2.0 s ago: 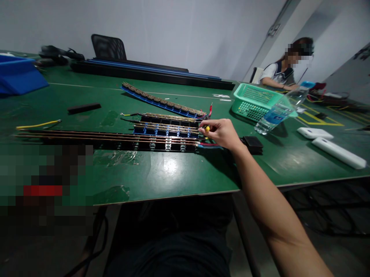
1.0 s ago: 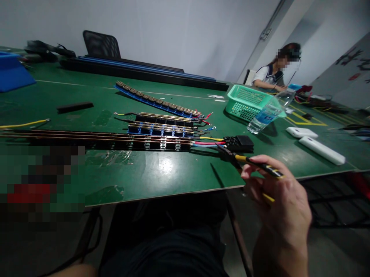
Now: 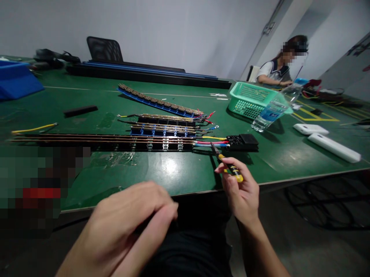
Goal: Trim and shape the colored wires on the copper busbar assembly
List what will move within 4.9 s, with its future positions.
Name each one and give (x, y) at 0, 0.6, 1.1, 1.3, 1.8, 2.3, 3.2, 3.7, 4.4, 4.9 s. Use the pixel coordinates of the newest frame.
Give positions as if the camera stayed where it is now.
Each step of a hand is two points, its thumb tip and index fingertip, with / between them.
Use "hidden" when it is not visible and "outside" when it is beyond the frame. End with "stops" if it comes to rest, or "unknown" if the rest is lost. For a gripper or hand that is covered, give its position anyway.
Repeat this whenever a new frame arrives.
yellow-handled pliers: (227, 164) (212, 164) (225, 161) (225, 160) (237, 134) (209, 118) (214, 119) (225, 117) (221, 116) (207, 122)
left hand: (175, 242)/(200, 204) (185, 118)/(176, 112) (184, 122)/(176, 118) stops
right hand: (226, 175)/(222, 160) (207, 176)/(197, 171) (232, 153)/(227, 163) (227, 155)/(222, 162) (239, 134)/(231, 125) (215, 101)/(207, 107) (220, 99)/(209, 111) (236, 95)/(221, 108) (226, 98)/(217, 108) (202, 117)/(200, 121)

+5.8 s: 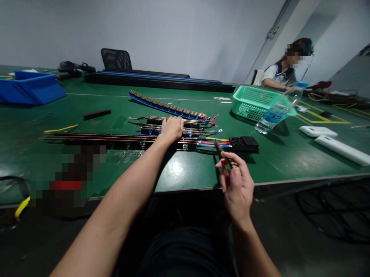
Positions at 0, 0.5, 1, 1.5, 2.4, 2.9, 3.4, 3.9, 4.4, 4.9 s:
yellow-handled pliers: (225, 157) (216, 162) (224, 162) (204, 158) (191, 148) (224, 149) (215, 133) (223, 123) (220, 117) (219, 119)
left hand: (183, 120)/(181, 124) (174, 122)/(179, 123) (179, 120)/(179, 120) (182, 113)/(189, 109) (175, 112)/(183, 104) (186, 119)/(179, 116) (188, 123)/(180, 122) stops
right hand: (232, 165)/(224, 154) (211, 168)/(208, 157) (216, 160)/(218, 164) (187, 172)/(194, 158) (178, 163)/(175, 146) (215, 154)/(220, 144) (216, 127)/(211, 130) (220, 116)/(217, 119) (217, 107)/(219, 106) (220, 116)/(219, 110)

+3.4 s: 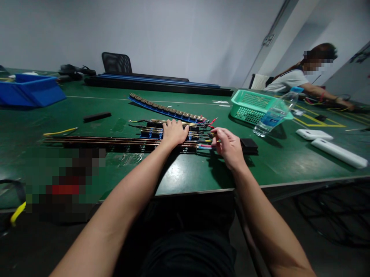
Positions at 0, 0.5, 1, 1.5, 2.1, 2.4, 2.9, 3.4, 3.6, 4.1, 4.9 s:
yellow-handled pliers: (215, 136) (223, 126) (220, 120) (219, 122) (215, 123) (204, 135) (234, 148) (211, 152) (210, 152) (235, 138) (218, 118)
right hand: (216, 130)/(211, 133) (220, 119)/(217, 122) (217, 110)/(219, 110) (220, 119)/(219, 114) (215, 117)/(214, 116) (198, 136)/(199, 138) (245, 146)/(243, 137) (205, 160)/(200, 155) (202, 162)/(196, 159) (236, 141)/(243, 130) (217, 110)/(218, 111)

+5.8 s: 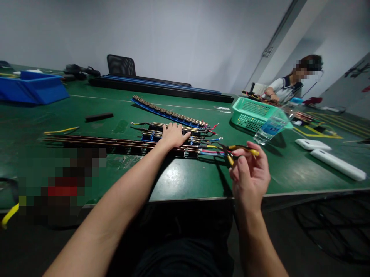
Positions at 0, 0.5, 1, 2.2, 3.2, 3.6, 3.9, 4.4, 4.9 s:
yellow-handled pliers: (235, 152) (238, 169) (211, 171) (223, 179) (223, 151) (225, 152) (235, 137) (227, 132) (215, 145)
right hand: (238, 155)/(245, 143) (240, 181)/(248, 168) (208, 181)/(201, 169) (218, 177)/(222, 175) (213, 147)/(217, 148) (217, 146)/(220, 148) (237, 131)/(234, 134) (227, 115)/(227, 126) (205, 144)/(210, 144)

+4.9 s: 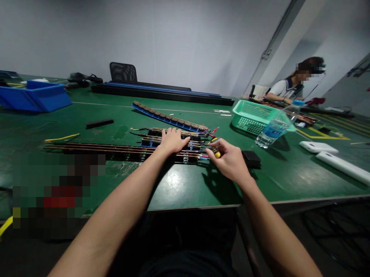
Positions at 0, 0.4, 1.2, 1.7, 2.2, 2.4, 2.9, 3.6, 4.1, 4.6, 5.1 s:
yellow-handled pliers: (216, 150) (228, 146) (210, 140) (230, 153) (228, 184) (228, 182) (211, 171) (223, 173) (215, 179) (223, 161) (217, 158)
right hand: (206, 149)/(211, 150) (221, 137)/(223, 141) (203, 137)/(206, 138) (229, 146)/(227, 145) (230, 192)/(227, 180) (227, 188)/(225, 176) (206, 182)/(197, 172) (219, 159)/(217, 170) (204, 175)/(205, 175) (235, 151)/(218, 149) (216, 159)/(210, 152)

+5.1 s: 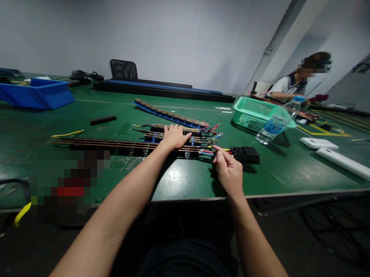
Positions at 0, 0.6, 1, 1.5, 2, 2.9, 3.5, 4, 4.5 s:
yellow-handled pliers: (217, 152) (226, 153) (229, 141) (224, 134) (225, 140) (208, 134) (225, 151) (226, 165) (208, 168)
right hand: (216, 153)/(210, 147) (232, 154)/(225, 150) (246, 129)/(232, 131) (226, 116)/(220, 129) (222, 132)/(216, 137) (202, 132)/(201, 135) (238, 149)/(227, 145) (240, 172)/(230, 163) (197, 179)/(196, 172)

